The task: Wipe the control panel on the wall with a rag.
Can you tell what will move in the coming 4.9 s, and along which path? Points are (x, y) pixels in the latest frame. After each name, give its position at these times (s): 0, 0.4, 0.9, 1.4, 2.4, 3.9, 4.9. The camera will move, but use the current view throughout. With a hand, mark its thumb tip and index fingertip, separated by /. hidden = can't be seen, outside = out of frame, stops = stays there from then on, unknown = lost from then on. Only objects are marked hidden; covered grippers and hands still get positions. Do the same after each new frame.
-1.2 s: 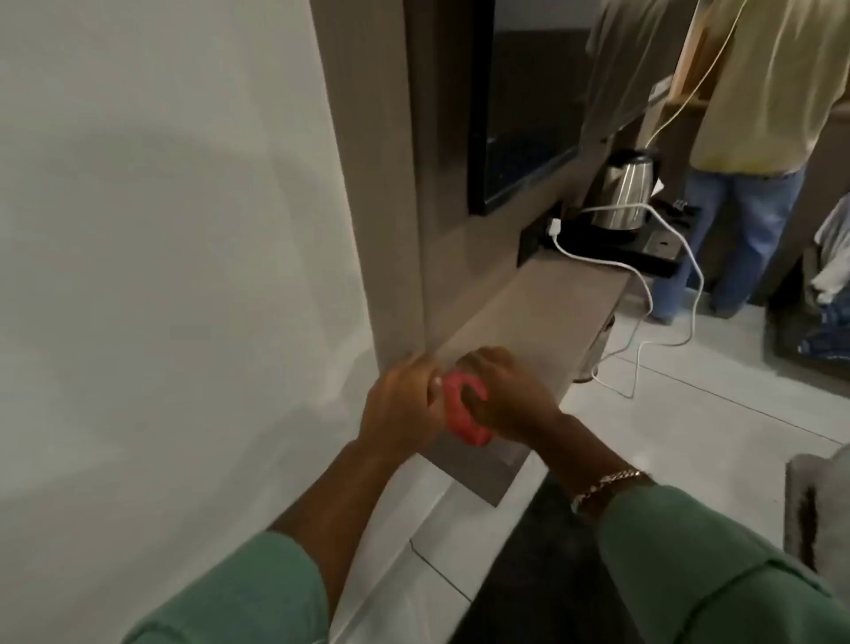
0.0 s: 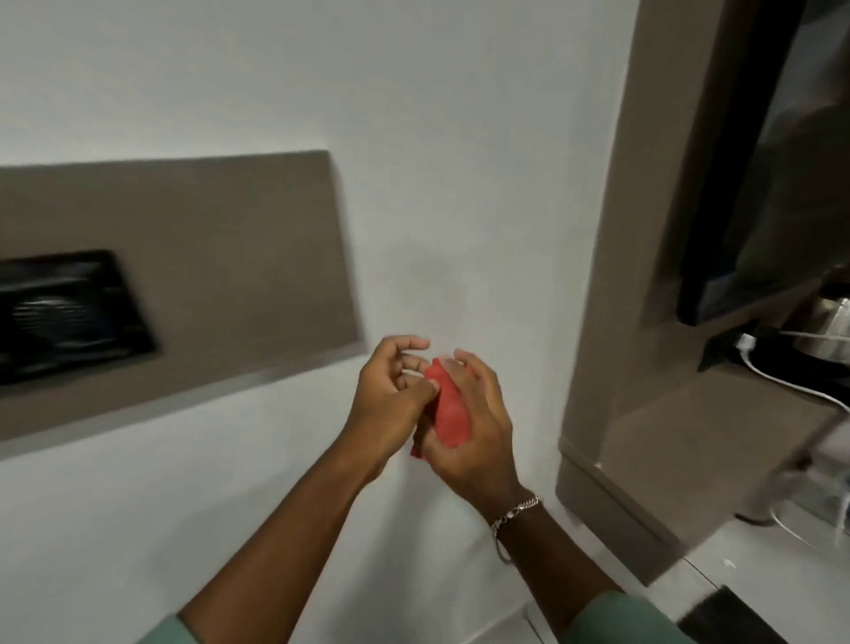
red rag: (446, 408) (100, 308) (76, 313) (71, 302) (111, 302) outside (5, 334)
left hand: (430, 385)/(432, 347) outside outside outside outside outside outside
right hand: (419, 419)/(444, 358) (73, 325)/(76, 231) (46, 300)/(47, 229) (19, 292)/(17, 237) (77, 282)/(113, 229) outside outside

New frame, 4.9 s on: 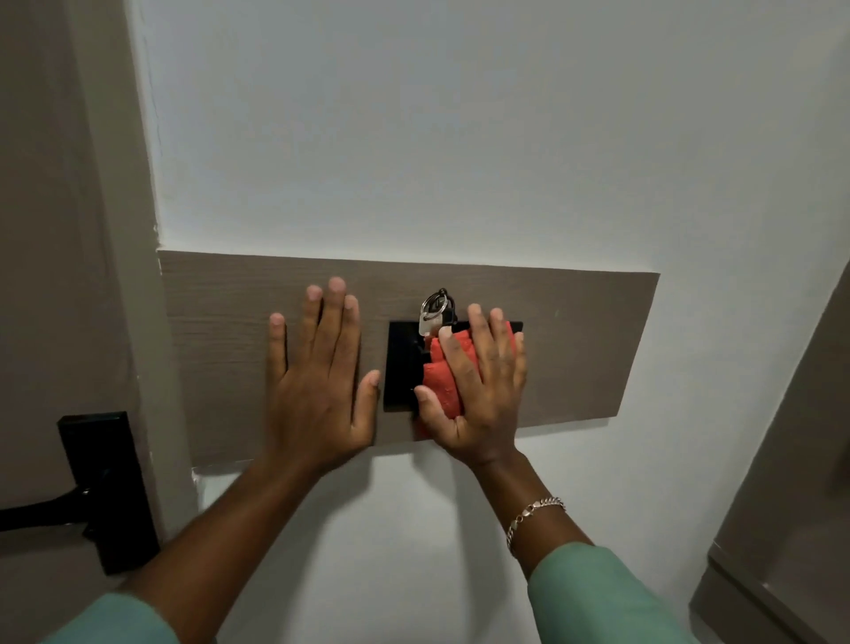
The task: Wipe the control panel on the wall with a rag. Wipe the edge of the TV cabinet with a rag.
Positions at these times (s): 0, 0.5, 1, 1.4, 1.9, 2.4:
red rag: (458, 372) (475, 364) (550, 403) (724, 489) (830, 603) (832, 579)
left hand: (371, 370)/(342, 298) (463, 380)/(449, 335) (542, 401)/(536, 387) (712, 474)/(714, 482) (799, 601)/(779, 573) (781, 551)/(763, 521)
right hand: (422, 374)/(450, 323) (455, 372)/(482, 308) (528, 427)/(558, 347) (731, 497)/(734, 486) (835, 599)/outside (811, 558)/outside

